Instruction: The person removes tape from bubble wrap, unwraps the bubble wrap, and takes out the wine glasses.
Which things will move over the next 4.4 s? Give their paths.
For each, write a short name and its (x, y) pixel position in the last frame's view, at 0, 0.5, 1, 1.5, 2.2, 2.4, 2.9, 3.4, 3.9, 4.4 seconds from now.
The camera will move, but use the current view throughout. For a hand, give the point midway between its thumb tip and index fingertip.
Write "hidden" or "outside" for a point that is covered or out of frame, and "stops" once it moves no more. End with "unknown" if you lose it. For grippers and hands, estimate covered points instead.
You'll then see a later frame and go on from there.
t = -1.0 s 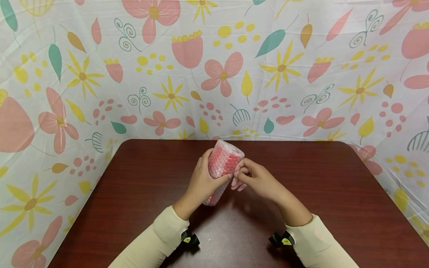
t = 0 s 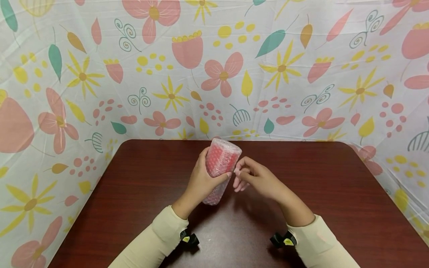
right hand: (243, 171) (243, 173) (242, 173) (240, 173) (238, 175) (237, 174) (236, 176) (234, 177) stops

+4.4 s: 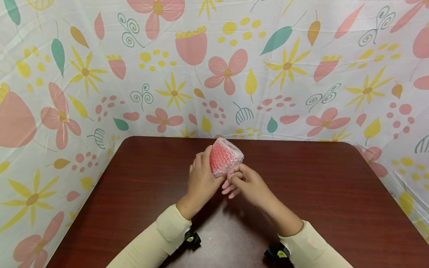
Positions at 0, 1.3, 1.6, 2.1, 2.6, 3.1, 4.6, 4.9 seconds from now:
clear bubble wrap sheet: (223, 163) (218, 161) (218, 163) (218, 164) (222, 174) (233, 183) (216, 194) (213, 193)
red wine glass: (223, 162) (218, 160) (218, 161) (218, 163) (222, 171) (233, 180) (221, 188) (218, 188)
left hand: (227, 160) (223, 158) (224, 157) (225, 157) (229, 162) (238, 171) (205, 173) (208, 177)
right hand: (235, 177) (235, 177) (236, 173) (239, 170) (243, 166) (242, 165) (211, 179) (206, 176)

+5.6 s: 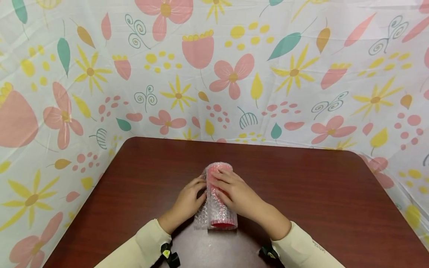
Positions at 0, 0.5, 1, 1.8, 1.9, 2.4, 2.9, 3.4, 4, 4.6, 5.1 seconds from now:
clear bubble wrap sheet: (217, 198) (223, 191) stops
red wine glass: (221, 193) (227, 186) (226, 185) (225, 185) (225, 185) (226, 185) (227, 185) (228, 185) stops
left hand: (215, 189) (224, 185) stops
right hand: (220, 186) (224, 180) (222, 178) stops

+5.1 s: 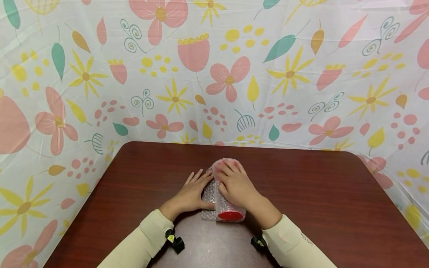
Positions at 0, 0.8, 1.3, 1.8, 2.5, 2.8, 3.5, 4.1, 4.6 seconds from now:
right hand: (223, 178) (224, 178) (226, 178) (227, 178) (227, 177) (227, 177) (230, 177) stops

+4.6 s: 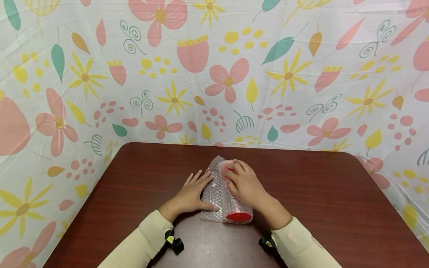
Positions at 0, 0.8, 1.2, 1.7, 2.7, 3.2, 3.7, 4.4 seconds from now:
right hand: (232, 177) (233, 176) (234, 176) (236, 176) (240, 176) (241, 179) stops

